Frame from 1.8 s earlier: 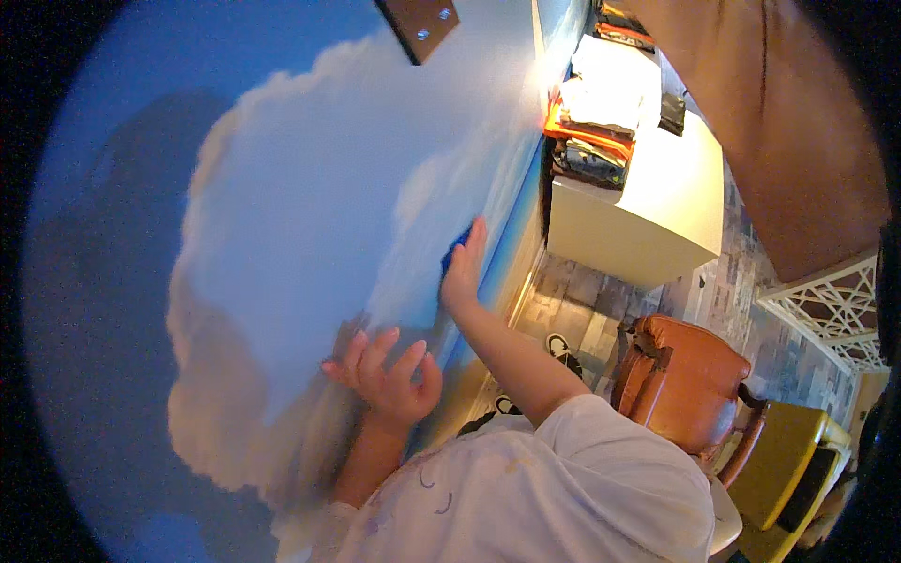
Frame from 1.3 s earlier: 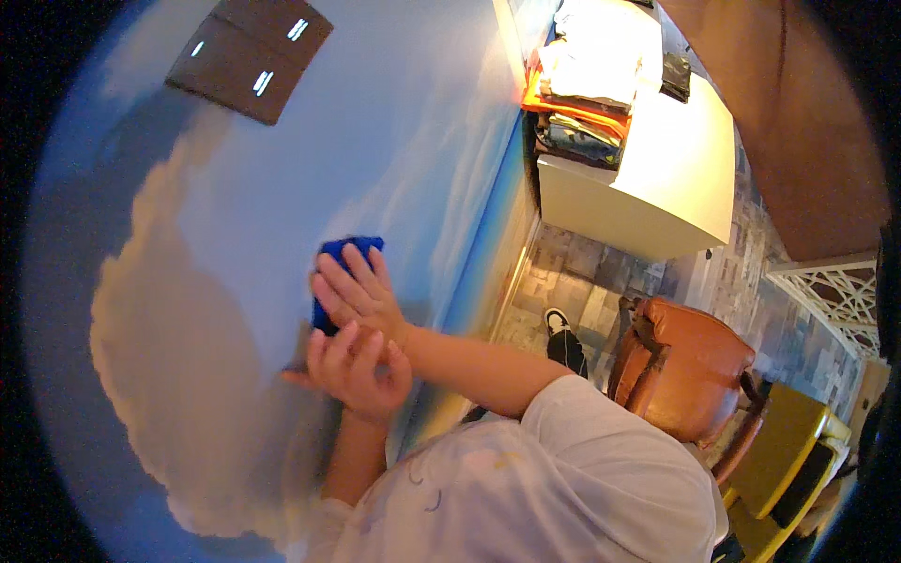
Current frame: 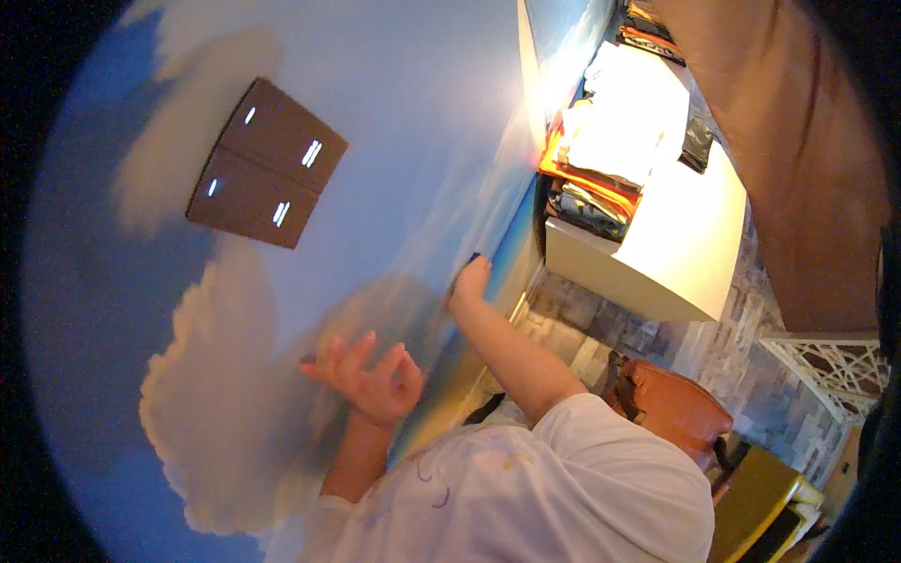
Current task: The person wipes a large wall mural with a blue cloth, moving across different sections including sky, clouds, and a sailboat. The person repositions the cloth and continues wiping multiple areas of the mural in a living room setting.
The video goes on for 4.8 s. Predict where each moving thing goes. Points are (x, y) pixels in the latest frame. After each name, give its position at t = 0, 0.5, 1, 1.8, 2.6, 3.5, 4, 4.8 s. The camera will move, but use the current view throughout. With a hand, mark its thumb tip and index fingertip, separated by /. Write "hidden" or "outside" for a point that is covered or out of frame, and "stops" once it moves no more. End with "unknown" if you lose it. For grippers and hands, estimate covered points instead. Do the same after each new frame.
blue cleaning cloth: (470, 263) (361, 262) (474, 244) (494, 218) (470, 127) (257, 290) (249, 280) (457, 206)
left hand: (402, 357)/(399, 350) (410, 346)/(393, 337) (418, 339)/(418, 332) (431, 323)/(428, 313) (456, 251)/(440, 238) (392, 364)/(382, 364) (379, 393)/(361, 396) (413, 322)/(410, 315)
right hand: (470, 251)/(483, 242) (344, 309)/(341, 253) (469, 235)/(488, 223) (498, 210)/(507, 207) (437, 166)/(466, 103) (315, 362)/(247, 359) (263, 362)/(205, 336) (433, 224)/(460, 184)

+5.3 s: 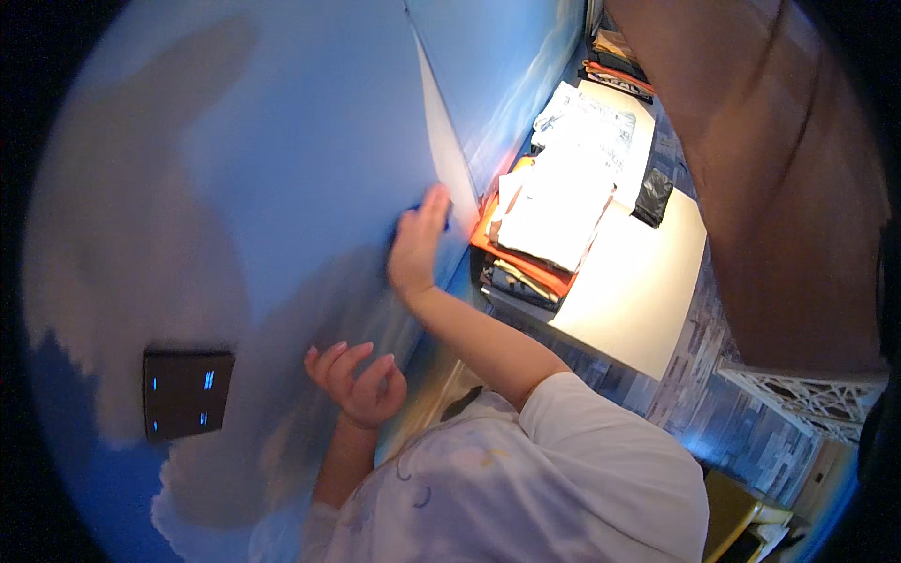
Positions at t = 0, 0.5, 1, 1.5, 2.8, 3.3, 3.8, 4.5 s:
blue cleaning cloth: (418, 221) (462, 193) (275, 133) (223, 197) (463, 102) (508, 87) (523, 117) (527, 18)
left hand: (389, 365)/(388, 362) (418, 265)/(422, 254) (374, 284)/(346, 269) (371, 313)/(344, 308) (499, 141)/(500, 111) (504, 149)/(502, 128) (504, 146)/(500, 125) (523, 119)/(523, 94)
right hand: (401, 216)/(435, 188) (472, 181)/(488, 180) (280, 240)/(227, 194) (251, 281)/(175, 251) (453, 129)/(479, 91) (511, 81)/(527, 72) (531, 106)/(536, 112) (524, 16)/(543, 2)

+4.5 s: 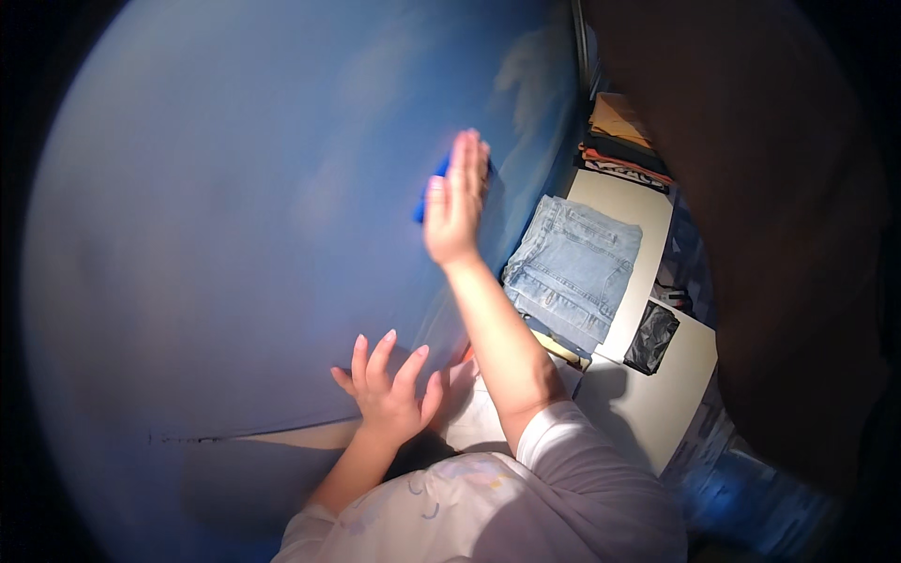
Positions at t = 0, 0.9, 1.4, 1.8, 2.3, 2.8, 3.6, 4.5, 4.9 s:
blue cleaning cloth: (439, 183) (514, 180) (412, 309) (434, 348) (318, 469) outside outside outside outside
left hand: (429, 374)/(423, 350) (431, 381)/(435, 367) (427, 380)/(425, 363) (407, 448)/(403, 436) (348, 541)/(335, 541) outside outside outside outside
right hand: (433, 181)/(464, 138) (518, 164)/(531, 157) (382, 353)/(387, 323) (443, 333)/(462, 317) (326, 493)/(300, 487) outside outside outside outside

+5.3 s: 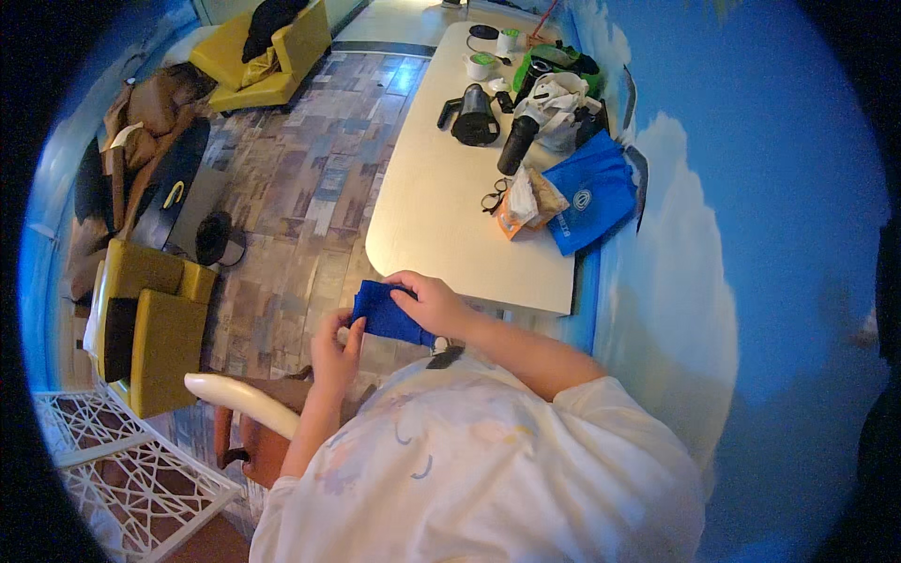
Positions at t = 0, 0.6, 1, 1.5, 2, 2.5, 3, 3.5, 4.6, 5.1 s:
blue cleaning cloth: (390, 312) (459, 253) (380, 228) (394, 185) (401, 165) (414, 160) (418, 170) (385, 66) (208, 53) (209, 42)
left hand: (361, 321)/(354, 313) (398, 253)/(398, 239) (329, 222)/(333, 211) (310, 212)/(314, 205) (339, 175)/(343, 170) (340, 152)/(344, 149) (342, 104)/(347, 100) (355, 59)/(360, 50) (195, 59)/(193, 61) (206, 41)/(204, 41)
right hand: (391, 295)/(385, 284) (462, 246)/(464, 234) (386, 237)/(382, 230) (373, 202)/(380, 188) (379, 180)/(388, 175) (396, 173)/(400, 175) (397, 179)/(399, 182) (388, 69)/(385, 63) (215, 46)/(212, 48) (209, 40)/(210, 44)

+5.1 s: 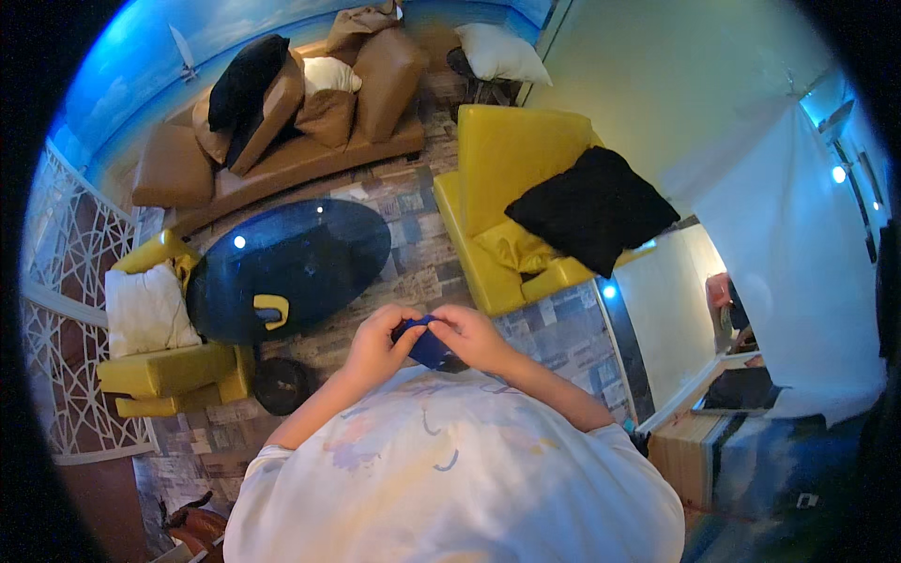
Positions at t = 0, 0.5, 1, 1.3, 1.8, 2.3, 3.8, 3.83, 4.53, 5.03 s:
blue cleaning cloth: (424, 342) (465, 208) (434, 97) (409, 84) (413, 39) (445, 31) (570, 45) (573, 47) (648, 35) (686, 58)
left hand: (420, 329)/(418, 318) (440, 203)/(437, 190) (422, 99)/(422, 90) (398, 81)/(398, 73) (404, 30)/(402, 30) (437, 23)/(438, 23) (561, 35)/(564, 36) (565, 36)/(568, 37) (611, 23)/(615, 20) (624, 32)/(626, 29)
right hand: (431, 327)/(429, 322) (478, 187)/(475, 183) (448, 99)/(449, 91) (414, 85)/(413, 83) (411, 41)/(408, 43) (446, 29)/(444, 36) (573, 46)/(573, 49) (579, 49)/(578, 52) (639, 36)/(646, 28) (675, 53)/(690, 59)

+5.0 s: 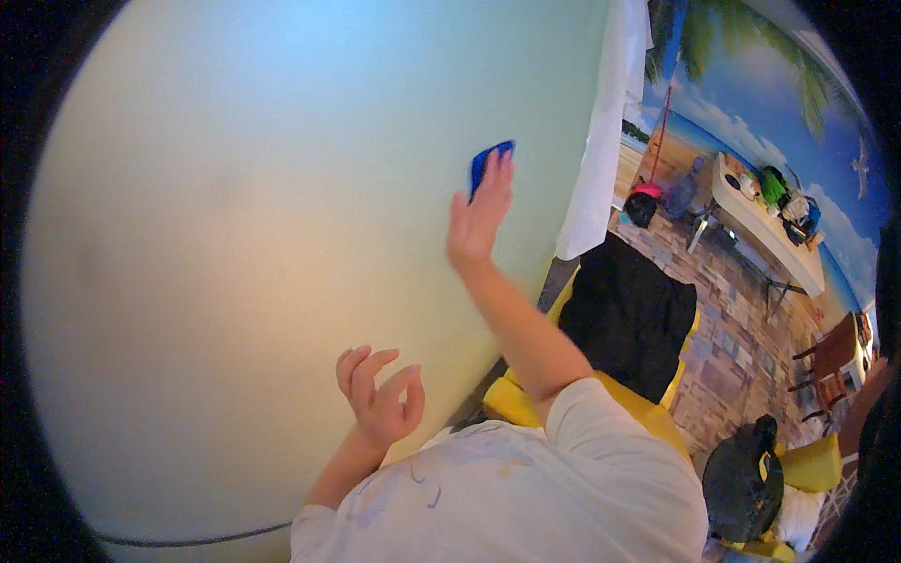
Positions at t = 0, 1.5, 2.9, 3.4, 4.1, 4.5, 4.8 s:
blue cleaning cloth: (487, 170) (518, 174) (473, 257) (486, 252) (466, 280) (374, 397) (348, 269)
left hand: (410, 377)/(409, 371) (476, 274)/(482, 267) (496, 286)/(480, 265) (466, 326)/(458, 299) (405, 400)/(392, 370) (348, 438)/(317, 423) (345, 467)/(309, 454)
right hand: (440, 203)/(486, 159) (486, 201)/(513, 162) (456, 277)/(464, 250) (458, 264)/(486, 246) (452, 283)/(476, 267) (375, 424)/(356, 416) (311, 338)/(322, 270)

